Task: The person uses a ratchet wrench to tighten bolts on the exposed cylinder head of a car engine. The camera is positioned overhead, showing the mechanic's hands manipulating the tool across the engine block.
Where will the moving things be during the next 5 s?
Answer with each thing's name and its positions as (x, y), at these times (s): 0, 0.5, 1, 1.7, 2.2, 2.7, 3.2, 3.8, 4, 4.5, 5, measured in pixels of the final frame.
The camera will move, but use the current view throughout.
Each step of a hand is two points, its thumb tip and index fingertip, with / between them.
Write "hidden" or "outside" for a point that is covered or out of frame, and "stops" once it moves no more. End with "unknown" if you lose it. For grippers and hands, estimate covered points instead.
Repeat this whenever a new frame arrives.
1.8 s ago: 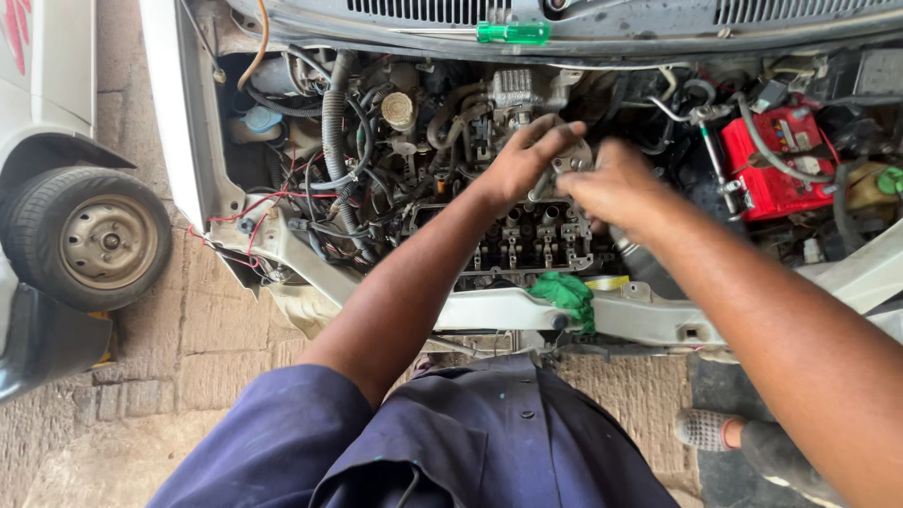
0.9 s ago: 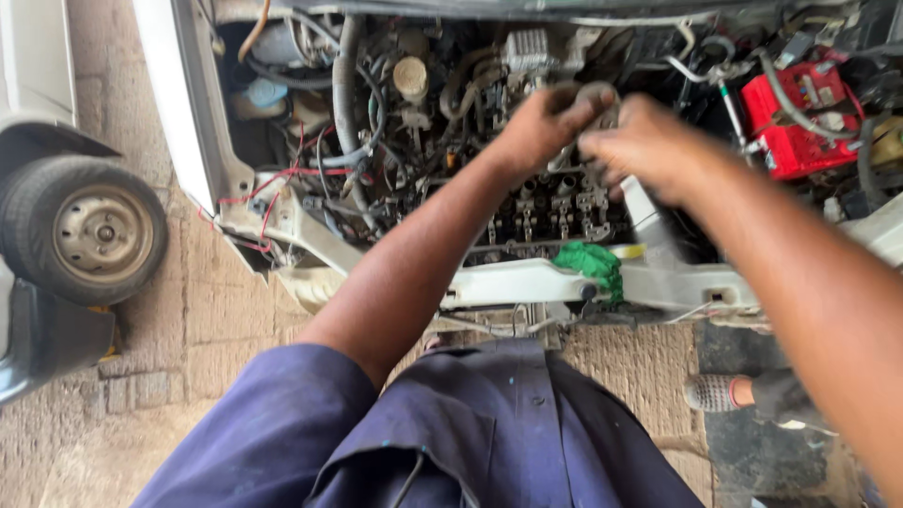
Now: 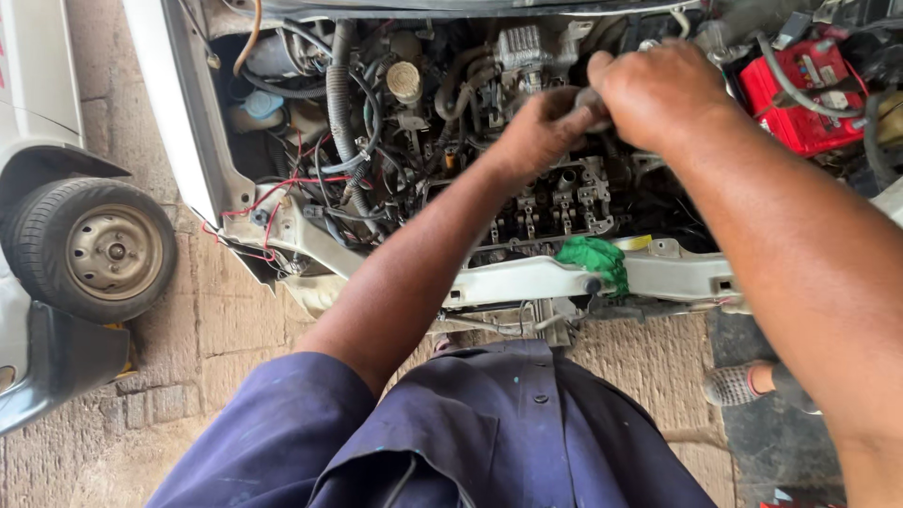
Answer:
steel ratchet wrench with extension bar: (594, 107) (590, 95) (593, 87) (587, 86) (591, 100) (602, 99) (599, 112) (589, 107) (589, 113) (599, 114) (596, 135)
left hand: (600, 108)/(595, 93) (591, 101)/(593, 93) (590, 93)/(596, 88) (589, 83)/(592, 82) (596, 88)/(596, 86) (593, 94)/(599, 89) (595, 107)/(593, 104) (591, 99)/(600, 98) (594, 105)/(600, 104) (599, 114)/(581, 98) (597, 115)/(606, 114)
right hand: (623, 117)/(622, 83) (605, 141)/(622, 124) (622, 110)/(627, 81) (613, 122)/(622, 110) (612, 96)/(620, 78) (613, 136)/(628, 126) (619, 139)/(621, 106) (594, 146)/(609, 128) (621, 117)/(616, 90) (609, 134)/(627, 111) (573, 182)/(587, 155)

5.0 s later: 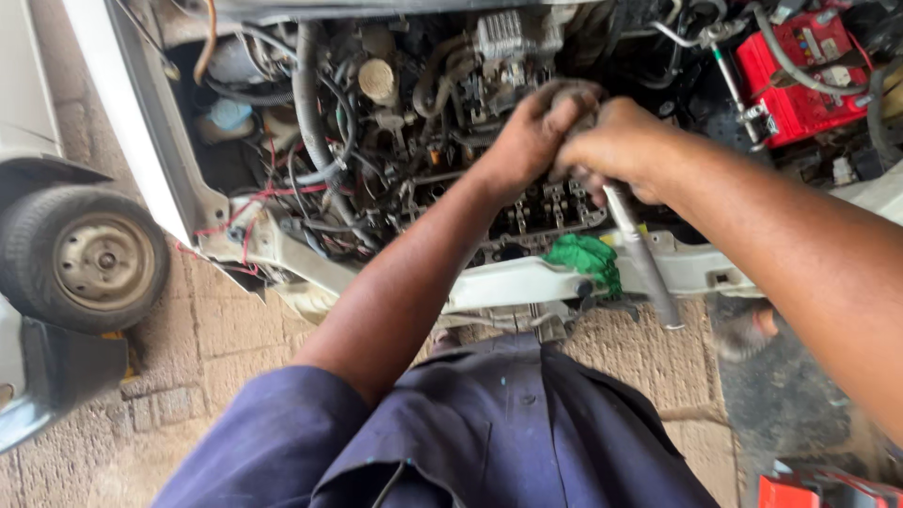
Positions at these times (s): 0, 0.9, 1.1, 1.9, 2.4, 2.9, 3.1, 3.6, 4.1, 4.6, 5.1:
steel ratchet wrench with extension bar: (586, 113) (560, 103) (557, 114) (602, 78) (706, 161) (846, 356) (839, 338) (797, 209) (786, 190) (738, 214) (770, 228)
left hand: (584, 92)/(597, 87) (567, 91)/(566, 80) (550, 102)/(550, 98) (533, 188)/(523, 175) (548, 194)/(562, 174) (622, 235)/(645, 219) (631, 235)/(646, 220) (676, 225)/(660, 209) (681, 212)/(656, 203) (678, 197)/(661, 215) (700, 232)/(700, 225)
right hand: (563, 167)/(577, 136) (554, 150)/(570, 102) (562, 148)/(572, 97) (571, 101)/(580, 100) (655, 195)/(666, 174) (816, 373)/(824, 357) (798, 362)/(805, 346) (742, 224)/(752, 213) (720, 200)/(741, 186) (702, 239)/(732, 216) (726, 225)/(735, 189)

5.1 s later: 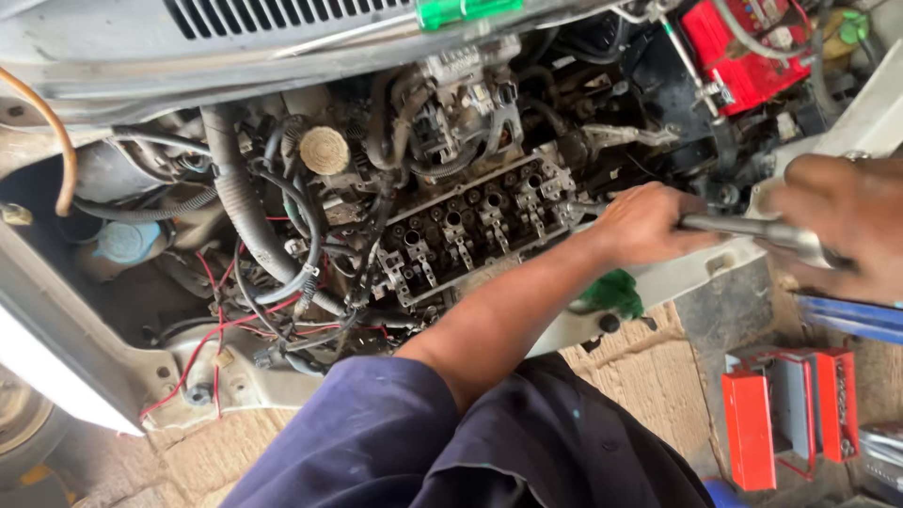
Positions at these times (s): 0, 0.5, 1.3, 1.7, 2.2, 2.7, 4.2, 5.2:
steel ratchet wrench with extension bar: (810, 244) (795, 258) (719, 250) (766, 195) (861, 99) (783, 155) (781, 190) (735, 177)
left hand: (721, 245)/(710, 225) (726, 252)/(708, 225) (694, 249)/(667, 232) (711, 222)/(723, 163) (752, 160)/(763, 118) (733, 125)/(741, 118) (699, 166)/(705, 128) (671, 162)/(655, 137)
right hand: (762, 247)/(774, 208) (755, 259)/(771, 219) (717, 282)/(737, 223) (733, 283)/(791, 175) (760, 333)/(781, 200) (796, 313)/(876, 167) (772, 403)/(826, 233) (783, 346)/(867, 236)

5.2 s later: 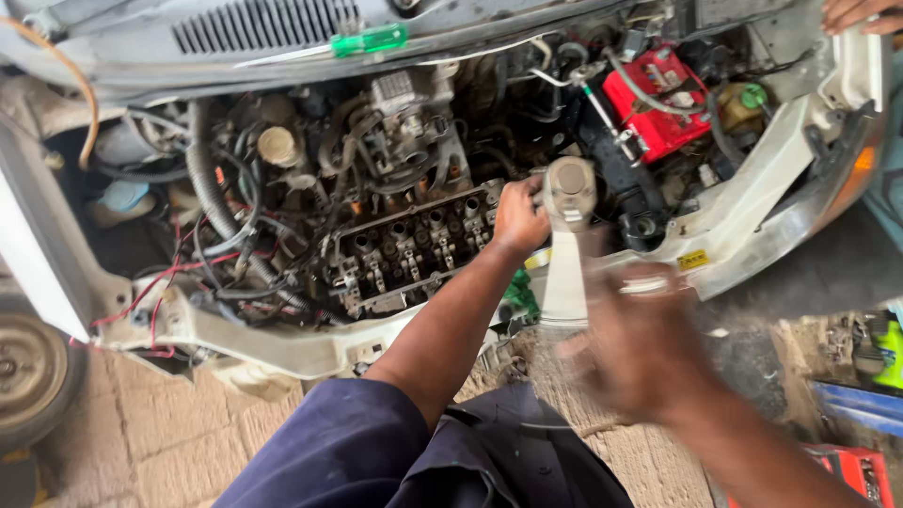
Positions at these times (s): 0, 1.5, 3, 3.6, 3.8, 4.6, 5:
steel ratchet wrench with extension bar: (569, 190) (593, 163) (580, 165) (587, 182) (585, 154) (619, 171) (587, 161)
left hand: (559, 197)/(550, 181) (554, 186)/(546, 171) (592, 183)/(585, 148) (582, 177)/(569, 172) (576, 185)/(564, 162) (577, 173)/(571, 180) (567, 179)/(564, 174)
right hand: (564, 286)/(582, 193) (648, 207)/(687, 118) (513, 226)/(525, 131) (528, 243)/(537, 173) unknown

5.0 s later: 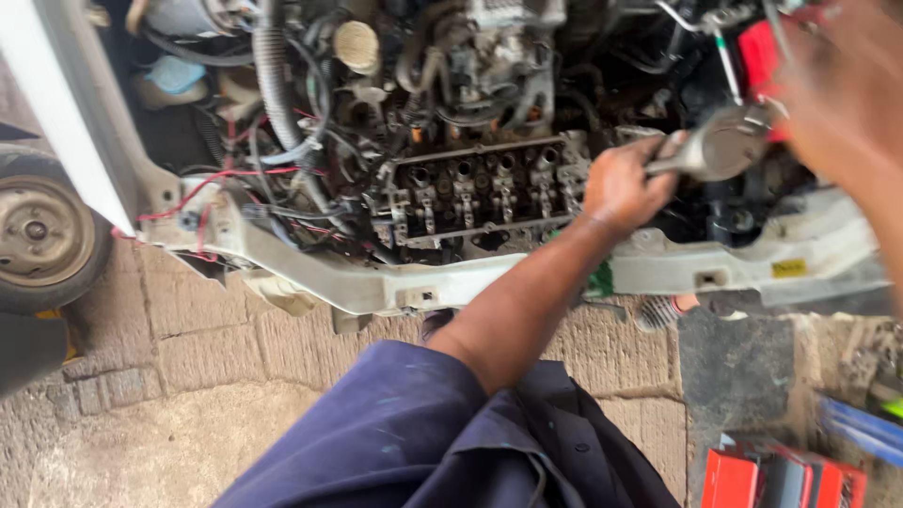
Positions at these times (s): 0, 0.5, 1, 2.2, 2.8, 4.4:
steel ratchet wrench with extension bar: (728, 143) (665, 122) (757, 153) (712, 140) (707, 128) (714, 183)
left hand: (683, 158)/(676, 150) (666, 173)/(652, 155) (728, 177)/(724, 128) (697, 185)/(683, 128) (685, 176)/(687, 129) (660, 175)/(659, 142)
right hand: (731, 154)/(803, 51) (611, 184)/(610, 89) (769, 175)/(792, 117) (668, 161)/(712, 50) (664, 141)/(702, 12) unknown

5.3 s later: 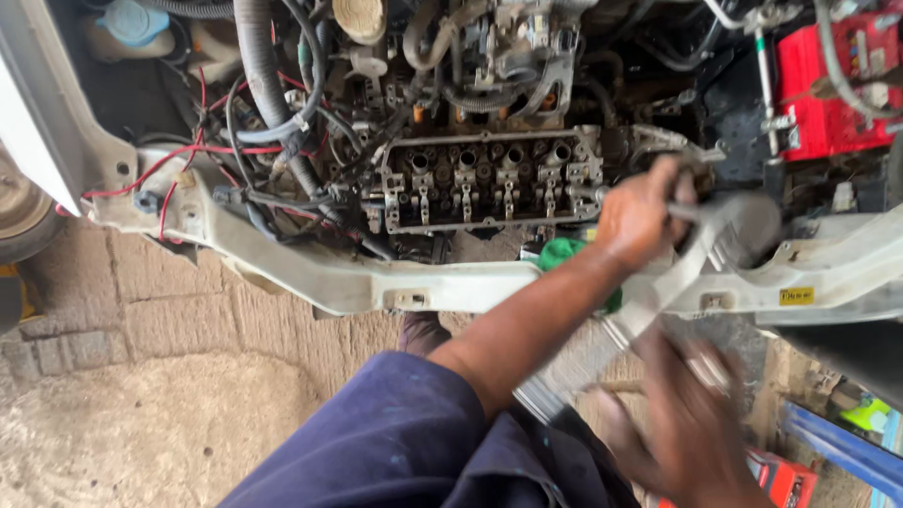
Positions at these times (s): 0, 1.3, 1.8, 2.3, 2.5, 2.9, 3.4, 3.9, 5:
steel ratchet wrench with extension bar: (739, 229) (760, 224) (698, 166) (810, 193) (778, 167) (757, 159) (753, 172) (796, 102) (814, 132)
left hand: (686, 206)/(690, 165) (681, 207)/(689, 163) (688, 221)/(686, 198) (806, 170)/(804, 114) (769, 149)/(771, 88) (745, 150)/(742, 88) (728, 156)/(741, 98) (731, 175)/(739, 122) (778, 188)/(795, 119)
right hand: (620, 378)/(665, 288) (720, 350)/(810, 255) (623, 230)/(612, 148) (753, 221)/(809, 185) (721, 186)/(779, 157) (700, 177)/(741, 130) (698, 166)/(745, 134) (752, 81)/(783, 88) (819, 64)/(852, 22)

